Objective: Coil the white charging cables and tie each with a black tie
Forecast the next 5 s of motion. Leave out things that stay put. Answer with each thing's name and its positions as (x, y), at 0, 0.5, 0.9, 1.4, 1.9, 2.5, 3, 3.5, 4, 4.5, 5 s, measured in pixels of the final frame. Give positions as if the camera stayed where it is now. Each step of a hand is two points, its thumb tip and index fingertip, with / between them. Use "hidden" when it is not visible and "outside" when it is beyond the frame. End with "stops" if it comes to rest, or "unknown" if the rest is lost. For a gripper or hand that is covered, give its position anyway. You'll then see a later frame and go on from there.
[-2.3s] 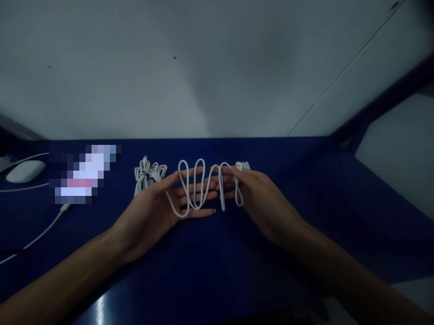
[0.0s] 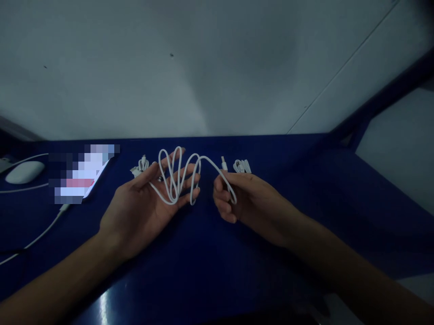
white USB charging cable: (185, 177) (190, 178) (191, 179) (199, 179) (199, 180) (199, 180) (198, 180) (197, 180) (199, 181) (196, 177) (190, 172)
left hand: (163, 164)/(179, 151) (168, 165)/(185, 151) (172, 163)/(191, 151) (178, 166)/(203, 164) (180, 167)/(203, 165) (184, 176)/(202, 173) (183, 177)/(201, 172) (183, 176)/(200, 172) (182, 176)/(200, 173) (177, 173)/(195, 166) (170, 172)/(187, 160)
right hand: (217, 169)/(217, 192) (211, 182)/(206, 182) (206, 185)/(205, 190) (215, 168)/(213, 171) (215, 171)/(213, 170) (221, 161)/(215, 167) (221, 161)/(217, 166) (218, 165)/(212, 167) (222, 168)/(213, 177) (214, 179)/(217, 202) (217, 190)/(218, 152)

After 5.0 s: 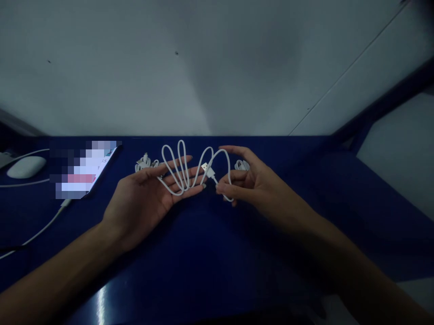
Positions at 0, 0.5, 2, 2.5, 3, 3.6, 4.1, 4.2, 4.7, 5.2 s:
white USB charging cable: (191, 171) (187, 166) (190, 169) (196, 173) (195, 171) (199, 176) (199, 175) (199, 175) (198, 175) (194, 173)
left hand: (171, 170)/(188, 158) (169, 169)/(186, 157) (172, 171)/(188, 160) (178, 168)/(201, 166) (180, 170)/(198, 168) (182, 179)/(199, 171) (183, 178)/(200, 172) (182, 178)/(200, 172) (181, 179)/(200, 172) (178, 177)/(195, 169)
right hand: (217, 189)/(220, 151) (215, 187)/(223, 183) (218, 167)/(214, 169) (225, 160)/(221, 161) (224, 160)/(222, 159) (224, 162)/(220, 161) (226, 162)/(222, 162) (226, 163)/(222, 162) (225, 162)/(222, 162) (217, 171)/(217, 173)

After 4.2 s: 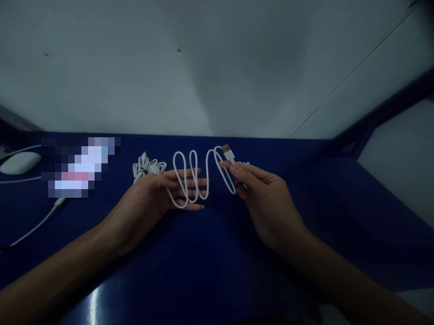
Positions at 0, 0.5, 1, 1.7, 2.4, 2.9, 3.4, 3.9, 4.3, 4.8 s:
right hand: (228, 166)/(223, 164) (228, 165)/(224, 165) (219, 174)/(219, 177) (228, 164)/(220, 168) (230, 162)/(226, 163) (217, 175)/(215, 174) (218, 174)/(211, 180) (223, 167)/(211, 177) (226, 163)/(217, 172) (227, 162)/(218, 170)

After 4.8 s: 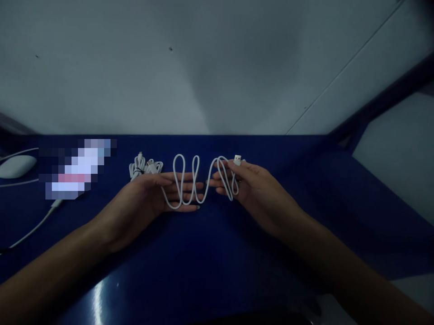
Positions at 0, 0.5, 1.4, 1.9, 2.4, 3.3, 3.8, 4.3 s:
white USB charging cable: (201, 181) (202, 184) (201, 184) (199, 183) (198, 183) (189, 206) (189, 205) (189, 230)
left hand: (179, 179)/(196, 179) (179, 182)/(198, 178) (178, 181)/(200, 179) (177, 179)/(198, 178) (177, 180)/(199, 177) (192, 176)/(217, 207) (214, 207)/(206, 215) (206, 200)/(175, 257)
right hand: (223, 159)/(215, 167) (223, 159)/(212, 166) (222, 160)/(208, 168) (223, 160)/(209, 168) (219, 163)/(205, 176) (196, 194)/(194, 191) (211, 186)/(196, 177) (196, 211)/(198, 215)

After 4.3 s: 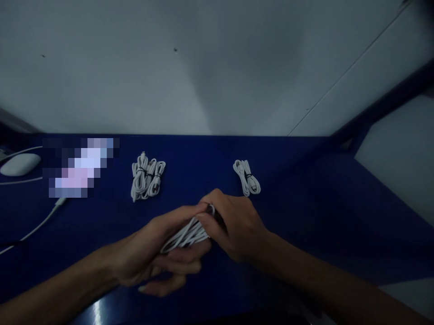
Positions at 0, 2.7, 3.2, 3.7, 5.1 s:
white USB charging cable: (190, 231) (202, 204) (202, 206) (205, 210) (203, 188)
left hand: (207, 202)/(177, 256) (203, 189)/(184, 229) (203, 190)/(187, 232) (207, 198)/(187, 238) (205, 190)/(197, 179)

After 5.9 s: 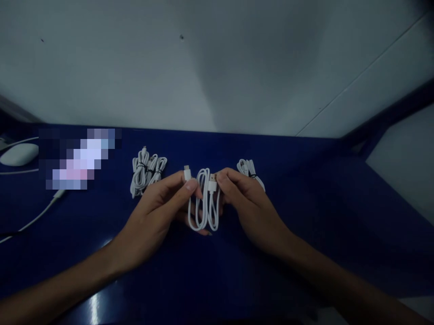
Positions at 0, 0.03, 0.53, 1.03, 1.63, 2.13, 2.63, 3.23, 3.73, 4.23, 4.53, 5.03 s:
left hand: (205, 181)/(207, 199) (206, 182)/(208, 199) (208, 183)/(217, 190) (209, 186)/(220, 200) (204, 180)/(214, 206) (201, 183)/(214, 208) (193, 176)/(209, 210) (192, 175)/(205, 211) (185, 170)/(208, 201) (208, 184)/(210, 199) (209, 192)/(211, 198) (207, 189)/(205, 193)
right hand: (213, 173)/(211, 196) (213, 172)/(211, 196) (210, 182)/(205, 200) (210, 179)/(200, 189) (209, 182)/(203, 199) (210, 183)/(203, 197) (210, 182)/(205, 200) (210, 182)/(208, 200) (212, 180)/(208, 196) (208, 187)/(210, 200) (214, 183)/(205, 196) (221, 173)/(201, 200)

